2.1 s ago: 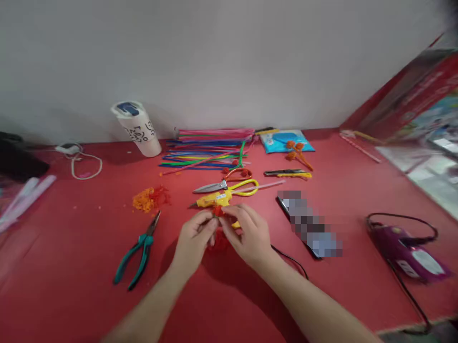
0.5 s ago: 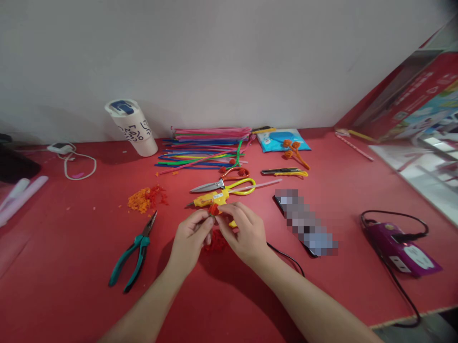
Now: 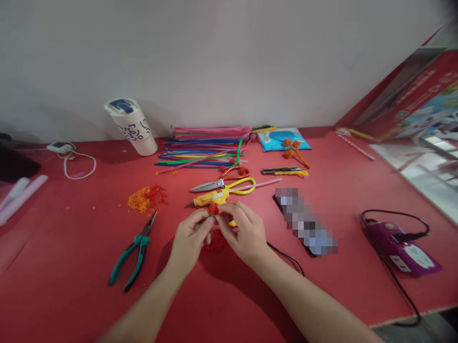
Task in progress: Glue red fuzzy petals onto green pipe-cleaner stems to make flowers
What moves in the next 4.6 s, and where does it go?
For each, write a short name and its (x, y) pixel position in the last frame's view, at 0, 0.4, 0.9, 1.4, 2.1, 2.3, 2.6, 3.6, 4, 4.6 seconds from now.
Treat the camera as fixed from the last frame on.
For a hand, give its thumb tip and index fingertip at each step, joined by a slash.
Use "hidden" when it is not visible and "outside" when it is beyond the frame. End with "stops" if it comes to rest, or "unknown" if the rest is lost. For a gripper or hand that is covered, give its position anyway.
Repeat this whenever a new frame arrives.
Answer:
red fuzzy flower on green pipe-cleaner stem: (213, 210) (213, 210) (213, 210) (213, 210) (212, 209) (207, 206) (207, 206) (196, 200) (191, 199) (191, 198)
yellow hot glue gun: (213, 197) (213, 197) (213, 197) (213, 197) (213, 197) (213, 197) (217, 199) (244, 191) (235, 212) (231, 214)
left hand: (214, 217)/(214, 226) (214, 218)/(214, 225) (214, 218)/(214, 225) (214, 217)/(214, 225) (212, 216)/(213, 223) (208, 213)/(211, 218) (208, 213)/(210, 221) (193, 206)/(201, 213) (192, 205)/(198, 211) (190, 205)/(198, 208)
right hand: (220, 217)/(216, 212) (221, 217)/(216, 211) (220, 217)/(216, 212) (220, 216)/(216, 210) (226, 213)/(222, 207) (241, 199)/(243, 200) (222, 209)/(228, 209) (238, 203)/(237, 203) (226, 224)/(222, 221) (226, 222)/(224, 228)

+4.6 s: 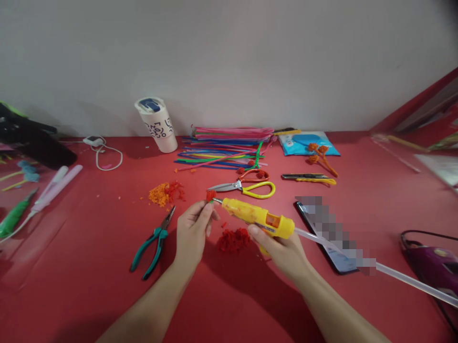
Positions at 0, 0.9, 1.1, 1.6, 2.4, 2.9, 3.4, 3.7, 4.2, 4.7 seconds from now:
red fuzzy flower on green pipe-cleaner stem: (210, 197) (210, 197) (210, 197) (209, 197) (211, 198) (217, 200) (229, 208) (232, 211) (236, 214) (237, 217)
yellow hot glue gun: (260, 218) (260, 217) (260, 217) (259, 219) (237, 203) stops
left hand: (210, 204)/(217, 208) (210, 204)/(218, 207) (210, 205)/(218, 206) (210, 204)/(215, 212) (212, 204)/(218, 209) (217, 207)/(222, 211) (228, 215)/(229, 223) (230, 219)/(231, 222) (231, 221)/(234, 223) (233, 222)/(237, 226)
right hand: (246, 226)/(243, 230) (247, 225)/(251, 238) (247, 224)/(251, 238) (244, 226)/(246, 236) (236, 210)/(244, 212) (227, 216)/(225, 221) (244, 214)/(242, 215) (245, 220)/(246, 226) (250, 217)/(249, 223) (251, 218)/(251, 225)

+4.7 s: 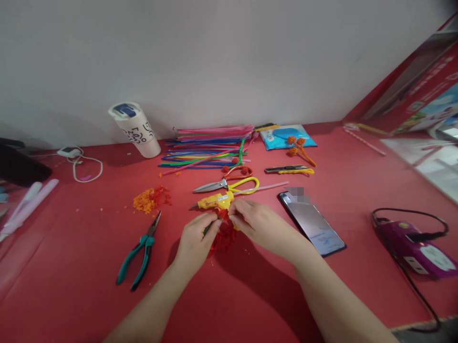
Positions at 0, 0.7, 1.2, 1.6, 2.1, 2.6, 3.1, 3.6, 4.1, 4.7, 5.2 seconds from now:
red fuzzy flower on green pipe-cleaner stem: (222, 215) (217, 210) (217, 210) (217, 210) (216, 210) (216, 212) (215, 228) (219, 226) (220, 225) (219, 222) (219, 219)
left hand: (219, 221)/(223, 225) (216, 217)/(218, 226) (216, 218)/(218, 229) (216, 218)/(218, 227) (216, 217)/(218, 223) (215, 219)/(220, 220) (214, 229)/(224, 223) (218, 232)/(227, 233) (220, 232)/(228, 238) (221, 231)/(226, 241) (219, 227)/(226, 234)
right hand: (234, 215)/(235, 222) (224, 216)/(221, 213) (224, 215)/(220, 214) (223, 217)/(223, 215) (222, 217)/(222, 214) (224, 219)/(221, 214) (229, 236)/(223, 236) (227, 237)/(221, 231) (228, 235)/(222, 227) (229, 231)/(221, 221) (234, 224)/(228, 218)

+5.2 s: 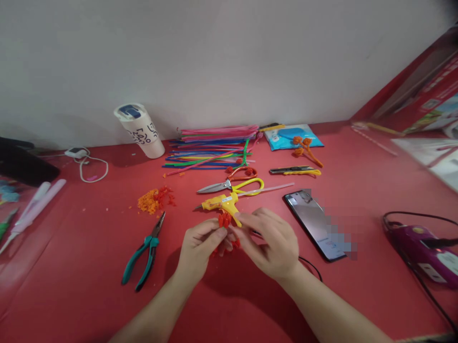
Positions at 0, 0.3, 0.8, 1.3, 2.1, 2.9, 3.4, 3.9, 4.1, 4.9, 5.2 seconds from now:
red fuzzy flower on green pipe-cleaner stem: (224, 221) (218, 214) (206, 207) (196, 201) (198, 201) (198, 201) (198, 200) (192, 199) (195, 201) (198, 203) (199, 202)
yellow hot glue gun: (225, 204) (225, 202) (228, 194) (253, 199) (241, 218) (239, 218) (239, 218) (242, 209) (236, 203) (223, 202) (223, 202)
left hand: (225, 229)/(231, 236) (216, 219)/(225, 225) (207, 213)/(216, 215) (198, 205)/(204, 208) (201, 207)/(206, 211) (202, 207)/(207, 210) (202, 207)/(206, 212) (195, 204)/(199, 208) (198, 206)/(203, 208) (201, 207)/(206, 211) (201, 207)/(206, 211)
right hand: (240, 226)/(234, 221) (234, 205)/(242, 208) (235, 203)/(239, 204) (241, 216)/(236, 216) (231, 224)/(239, 237) (231, 224)/(232, 236) (230, 225)/(236, 238) (233, 221)/(236, 229) (237, 219)/(238, 217) (220, 251)/(217, 248) (222, 245)/(217, 249)

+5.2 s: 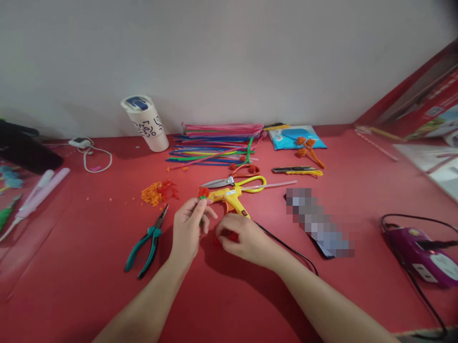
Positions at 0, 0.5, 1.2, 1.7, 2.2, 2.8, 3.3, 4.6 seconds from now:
red fuzzy flower on green pipe-cleaner stem: (203, 195) (222, 206) (225, 208) (224, 207) (224, 207) (225, 207) (226, 208) (222, 209)
left hand: (205, 200)/(210, 204) (224, 211)/(224, 222) (227, 215)/(229, 225) (224, 213)/(225, 227) (225, 215)/(227, 226) (224, 215)/(229, 222) (223, 216)/(229, 219) (222, 212)/(230, 218)
right hand: (224, 238)/(219, 241) (236, 209)/(236, 212) (236, 208)/(234, 209) (231, 212)/(227, 208) (231, 212)/(228, 208) (230, 212)/(229, 209) (231, 214)/(231, 211) (233, 207)/(240, 206)

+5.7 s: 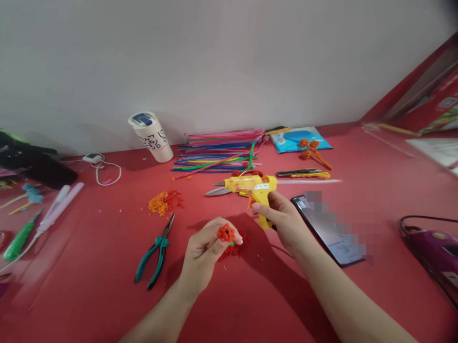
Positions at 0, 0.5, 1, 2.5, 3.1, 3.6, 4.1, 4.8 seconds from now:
red fuzzy flower on green pipe-cleaner stem: (226, 235) (216, 215) (210, 210) (207, 208) (205, 207) (206, 207) (209, 209) (228, 219)
yellow hot glue gun: (253, 189) (276, 208) (259, 225) (259, 221) (236, 205) (233, 205) stops
left hand: (226, 238)/(240, 244) (218, 218)/(222, 221) (213, 213)/(217, 214) (209, 211)/(214, 213) (208, 210)/(213, 211) (210, 210)/(215, 211) (212, 211)/(217, 212) (230, 221)/(235, 226)
right hand: (253, 204)/(255, 201) (257, 217)/(255, 220) (242, 231)/(250, 240) (244, 227)/(255, 241) (238, 214)/(247, 222) (223, 239)/(223, 236) (226, 235)/(222, 240) (243, 214)/(245, 220)

